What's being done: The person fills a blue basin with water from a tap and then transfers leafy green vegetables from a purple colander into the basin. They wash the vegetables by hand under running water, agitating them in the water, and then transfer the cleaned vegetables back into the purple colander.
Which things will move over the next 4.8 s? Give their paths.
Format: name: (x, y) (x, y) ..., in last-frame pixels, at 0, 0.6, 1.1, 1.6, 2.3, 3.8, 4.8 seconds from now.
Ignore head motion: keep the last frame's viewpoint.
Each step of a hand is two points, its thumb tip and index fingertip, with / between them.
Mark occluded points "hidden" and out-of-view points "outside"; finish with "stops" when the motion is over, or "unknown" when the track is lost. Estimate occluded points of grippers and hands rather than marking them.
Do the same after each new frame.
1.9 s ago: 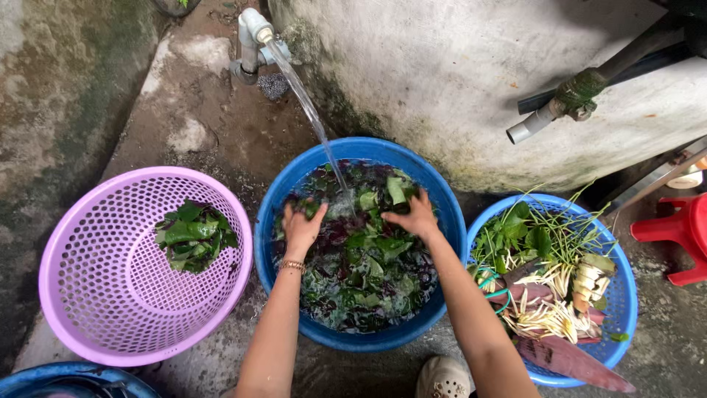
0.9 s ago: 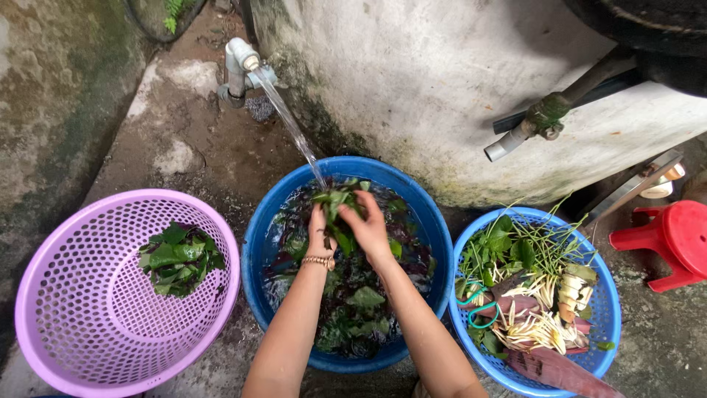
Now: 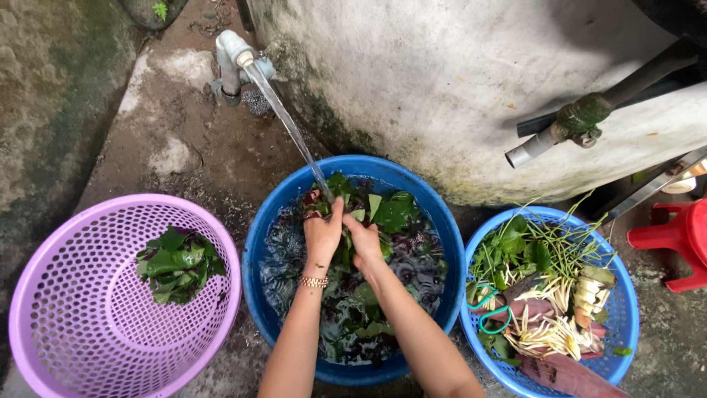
bunch of green and purple leaves: (345, 208) (329, 210) (339, 221) (329, 215) (328, 224) (345, 217) (339, 223)
left hand: (341, 199)/(333, 204) (296, 204)/(314, 195) (312, 205)/(326, 200) (317, 219)/(336, 209) (323, 222)/(338, 220) (319, 199)/(341, 195) (319, 196)/(327, 201)
right hand: (346, 216)/(354, 215) (320, 219)/(337, 190) (361, 199)/(358, 195) (322, 200)/(326, 195) (327, 224)/(333, 219) (347, 201)/(356, 194) (369, 197)/(362, 193)

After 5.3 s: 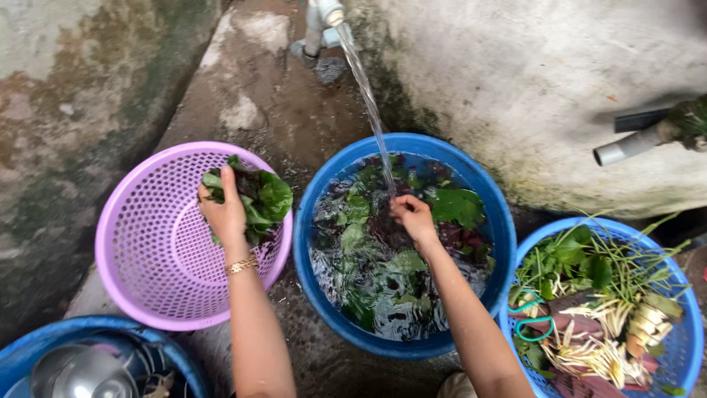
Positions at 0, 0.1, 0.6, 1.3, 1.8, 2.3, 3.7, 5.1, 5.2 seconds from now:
bunch of green and purple leaves: (247, 201) (240, 218) stops
bunch of green and purple leaves: hidden hidden hidden (393, 218) (399, 230) (404, 223) (400, 190) stops
left hand: (225, 170)/(217, 177) (211, 182)/(203, 190) (347, 183)/(338, 169) (374, 205)/(371, 205) (379, 216)/(360, 201) (385, 193)/(387, 194) (373, 177)/(388, 177) (375, 183)/(388, 182) (375, 184)/(388, 181)
right hand: (395, 207)/(393, 205) (396, 209)/(393, 207) (431, 208)/(453, 192) (391, 221)/(398, 227) (425, 260)/(441, 225) (404, 227)/(406, 222) (423, 179)/(420, 170) (386, 196)/(392, 177) (390, 192)/(390, 182)

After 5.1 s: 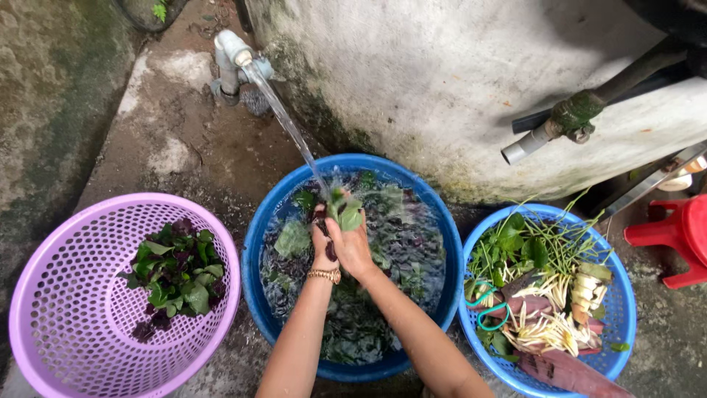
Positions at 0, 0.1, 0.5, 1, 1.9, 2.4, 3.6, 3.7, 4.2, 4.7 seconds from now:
bunch of green and purple leaves: (340, 216) (342, 212) (344, 222) (352, 219) (347, 226) (342, 222) (345, 213) (343, 216) (273, 225) (169, 286)
left hand: (321, 207)/(335, 204) (321, 207)/(334, 202) (321, 208)/(333, 202) (342, 204)/(335, 190) (319, 199)/(332, 204) (327, 209)/(332, 196) (322, 187)/(328, 184) (318, 185)/(326, 183) (242, 200)/(247, 196) (98, 251)/(106, 272)
right hand: (328, 220)/(333, 199) (333, 215)/(333, 205) (378, 214)/(360, 213) (360, 206)/(350, 204) (363, 203)/(365, 212) (332, 223)/(338, 208) (382, 197)/(369, 193) (373, 210)/(366, 209) (346, 241)/(344, 241) (340, 252)/(345, 245)

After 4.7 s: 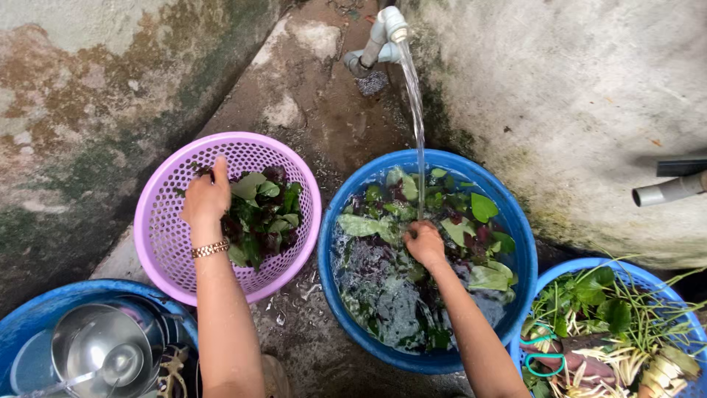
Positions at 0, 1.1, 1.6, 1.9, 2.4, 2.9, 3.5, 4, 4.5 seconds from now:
bunch of green and purple leaves: hidden hidden hidden hidden hidden (422, 238) (415, 269) (431, 234) (436, 226)
red tap valve handle: hidden hidden (376, 22) (384, 14) (392, 4) (392, 4) hidden hidden hidden
left hand: (223, 157)/(217, 179) (410, 89)/(407, 96) (386, 28)/(363, 12) (388, 26)/(376, 2) (430, 176)/(436, 168) (408, 225)/(394, 208) (408, 255)/(383, 245) (418, 237)/(407, 233) (427, 232)/(414, 206)
right hand: (405, 236)/(411, 231) (397, 243)/(399, 243) (388, 257)/(390, 258) (387, 259)/(390, 261) (405, 230)/(407, 229) (436, 236)/(452, 218) (429, 271)/(439, 278) (427, 236)/(422, 237) (447, 241)/(469, 225)

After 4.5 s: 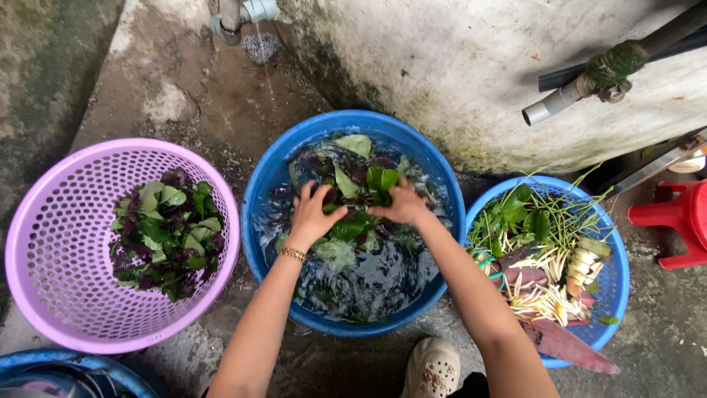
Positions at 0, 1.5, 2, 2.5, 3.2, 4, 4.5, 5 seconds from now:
bunch of green and purple leaves: (356, 201) (362, 214) (351, 211) (346, 192) (350, 218) (360, 215) (348, 189) (339, 195)
left hand: (345, 211)/(328, 188) (348, 194)/(348, 205) (345, 227)/(333, 204) (335, 191)/(330, 185) (348, 226)/(329, 211) (347, 207)/(356, 211) (368, 197)/(365, 188) (341, 195)/(338, 181)
right hand: (370, 213)/(390, 190) (372, 199)/(374, 198) (363, 229)/(357, 198) (348, 196)/(351, 190) (355, 214)/(363, 192) (365, 203)/(364, 195) (389, 163)/(357, 173) (393, 159)/(383, 181)

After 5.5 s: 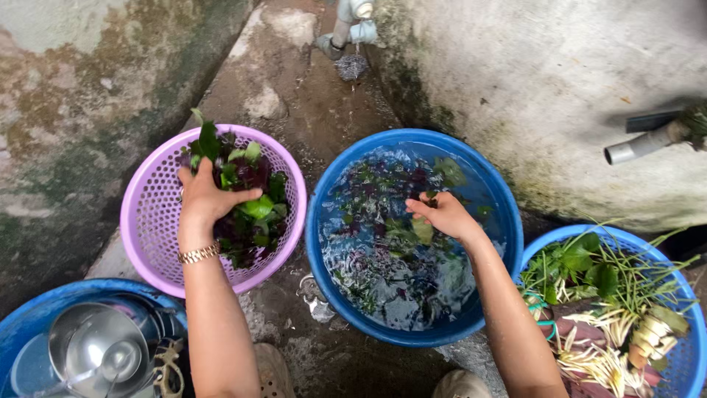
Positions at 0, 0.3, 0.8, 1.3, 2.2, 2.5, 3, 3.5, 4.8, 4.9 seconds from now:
bunch of green and purple leaves: (230, 177) (203, 205) (196, 226) stops
small handful of green leaves: (423, 224) (432, 220) (426, 225) (408, 238) (407, 274) (411, 243) (422, 197) (440, 250) (410, 236) (406, 239)
left hand: (256, 196)/(215, 160) (241, 176)/(222, 174) (378, 210)/(367, 201) (394, 220)/(378, 200) (408, 244)/(405, 241) (404, 211)/(407, 219) (390, 201)/(378, 181) (391, 247)/(379, 240) (424, 223)/(404, 198) (418, 229)/(400, 209)
right hand: (409, 201)/(414, 214) (419, 201)/(430, 212) (418, 185)/(432, 177) (411, 229)/(415, 206) (409, 254)/(401, 259) (406, 236)/(408, 229) (410, 183)/(416, 159) (434, 244)/(439, 218) (418, 243)/(415, 216) (418, 243)/(417, 221)

